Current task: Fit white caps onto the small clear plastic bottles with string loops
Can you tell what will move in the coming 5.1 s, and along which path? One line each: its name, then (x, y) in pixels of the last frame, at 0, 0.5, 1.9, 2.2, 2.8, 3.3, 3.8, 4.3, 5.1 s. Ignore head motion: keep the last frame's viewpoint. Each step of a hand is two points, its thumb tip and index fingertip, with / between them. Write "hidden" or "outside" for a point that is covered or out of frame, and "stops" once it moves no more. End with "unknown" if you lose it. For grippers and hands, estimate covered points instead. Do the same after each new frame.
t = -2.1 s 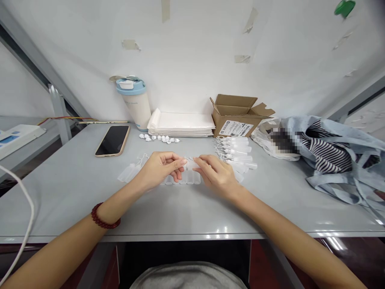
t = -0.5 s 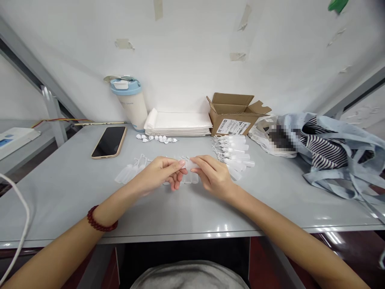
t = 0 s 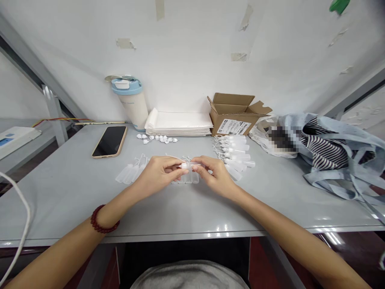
small clear bottle with string loop: (194, 166) (193, 166) (193, 165) (193, 164) (194, 168) (196, 173) (230, 144) hidden hidden
small white cap: (184, 165) (184, 166) (185, 165) (185, 166) (186, 170) (189, 174) (220, 144) hidden hidden
left hand: (187, 170)/(184, 174) (187, 164)/(180, 179) (188, 168)/(184, 175) (188, 164)/(186, 178) (188, 170)/(178, 186) (188, 178)/(186, 178) (166, 152)/(167, 154) (146, 146)/(150, 141) (148, 149)/(151, 150)
right hand: (193, 166)/(188, 166) (193, 169)/(188, 164) (195, 162)/(190, 166) (197, 167)/(190, 163) (196, 165)/(190, 170) (192, 164)/(201, 177) (224, 145)/(223, 144) (232, 143)/(237, 149) (197, 171)/(202, 177)

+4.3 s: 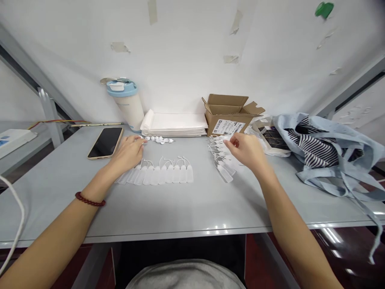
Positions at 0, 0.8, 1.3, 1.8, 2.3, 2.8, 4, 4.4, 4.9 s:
small clear bottle with string loop: (189, 174) (189, 174) (189, 175) (192, 174) (193, 164) (187, 168) (192, 164) stops
small white cap: hidden (144, 150) (142, 150) (141, 151) (171, 154) (180, 161) (183, 164) (180, 165) (183, 168)
left hand: (142, 147)/(147, 142) (144, 150)/(147, 151) unknown
right hand: (226, 143)/(231, 149) (191, 171)/(197, 177) (191, 172)/(200, 179) (194, 177)/(204, 181) (192, 167)/(200, 169) (187, 174)/(193, 173) (192, 166)/(189, 165) (191, 169)/(187, 165) (192, 162)/(190, 171)

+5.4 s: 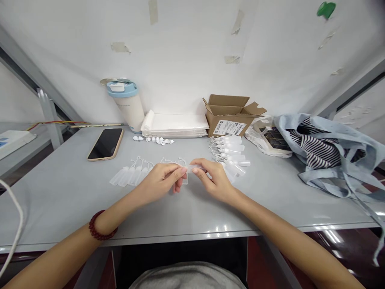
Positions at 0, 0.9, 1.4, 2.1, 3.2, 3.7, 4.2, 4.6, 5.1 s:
small clear bottle with string loop: (192, 169) (192, 167) (193, 171) (198, 176) hidden hidden hidden hidden hidden
small clear bottle with string loop: (185, 180) (185, 180) (185, 180) (185, 180) (185, 180) (185, 180) (188, 179) (192, 177) (194, 178)
left hand: (188, 170)/(183, 185) (187, 169)/(182, 184) (188, 172)/(183, 188) (189, 176)/(179, 186) (152, 145)/(153, 148) (142, 143)/(151, 139) stops
right hand: (194, 168)/(189, 168) (194, 165)/(191, 169) (194, 165)/(196, 176) (191, 170)/(198, 183) (220, 146)/(219, 149) (190, 177)/(184, 174) (190, 177)/(185, 178) (191, 178)/(189, 181) (193, 176)/(200, 175)

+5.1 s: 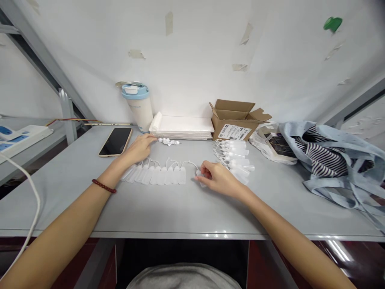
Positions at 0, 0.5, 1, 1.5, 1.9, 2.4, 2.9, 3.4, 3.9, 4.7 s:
small clear bottle with string loop: (200, 177) (199, 179) (199, 178) (201, 166) (198, 171) stops
small white cap: hidden hidden (150, 143) (189, 161) (192, 163) (190, 163) (189, 166) (189, 166) (190, 168) (189, 169)
left hand: (149, 145)/(158, 141) (151, 144)/(157, 143) (151, 146)/(153, 146) (190, 162)/(189, 159) (192, 165)/(192, 161) (191, 164)/(189, 159) (191, 165)/(190, 166) (191, 167)/(190, 164) (192, 170)/(192, 169) (192, 168)/(187, 179)
right hand: (197, 177)/(204, 176) (197, 179)/(208, 181) (199, 180)/(210, 185) (199, 169)/(205, 174) (196, 175)/(199, 176) (197, 171)/(195, 178) (196, 170)/(193, 177) (197, 167)/(194, 174) stops

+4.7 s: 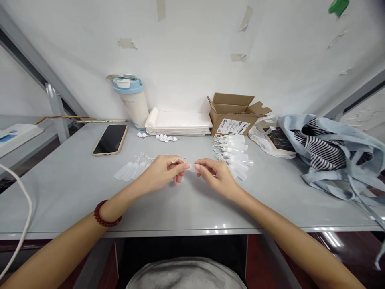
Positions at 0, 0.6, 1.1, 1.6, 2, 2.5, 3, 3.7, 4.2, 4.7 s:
small clear bottle with string loop: (194, 168) (197, 168) (195, 170) (199, 168) (197, 170) (199, 165) (198, 170) (211, 158) hidden hidden
small white cap: (186, 166) (188, 167) (187, 169) (189, 167) (188, 169) (189, 166) (191, 171) (201, 158) hidden hidden
left hand: (190, 165)/(185, 176) (193, 172)/(191, 169) (188, 163)/(184, 177) (193, 168)/(187, 176) (193, 172)/(182, 182) (192, 167)/(186, 178) (191, 176)/(184, 180) (178, 159)/(181, 157) (137, 137)/(143, 134) (140, 141)/(143, 136)
right hand: (196, 166)/(192, 170) (197, 161)/(200, 176) (195, 165)/(194, 175) (194, 171)/(192, 168) (196, 167)/(196, 173) (196, 165)/(192, 166) (196, 165)/(205, 175) (206, 155)/(208, 162) (229, 156)/(229, 155) (188, 180)/(180, 172)

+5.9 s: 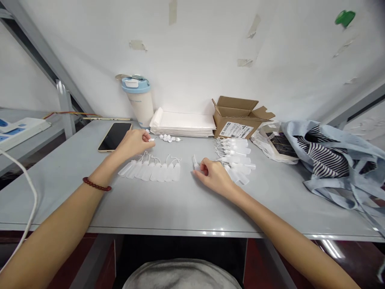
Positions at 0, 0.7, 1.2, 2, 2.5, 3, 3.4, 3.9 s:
small white cap: (152, 140) (188, 155) (192, 160) (189, 162) (190, 162) (191, 163) (187, 161) (191, 161)
left hand: (152, 144)/(150, 143) (189, 156)/(190, 151) (194, 161)/(193, 158) (193, 161)/(185, 172) (193, 164)/(192, 166) (194, 164)/(192, 168) (192, 158)/(185, 172) (193, 162)/(192, 166)
right hand: (195, 171)/(203, 173) (196, 169)/(202, 173) (195, 171)/(198, 172) (201, 166)/(196, 162) (200, 164)/(197, 172) (202, 161)/(205, 175) (197, 169)/(195, 163) (201, 162)/(197, 169)

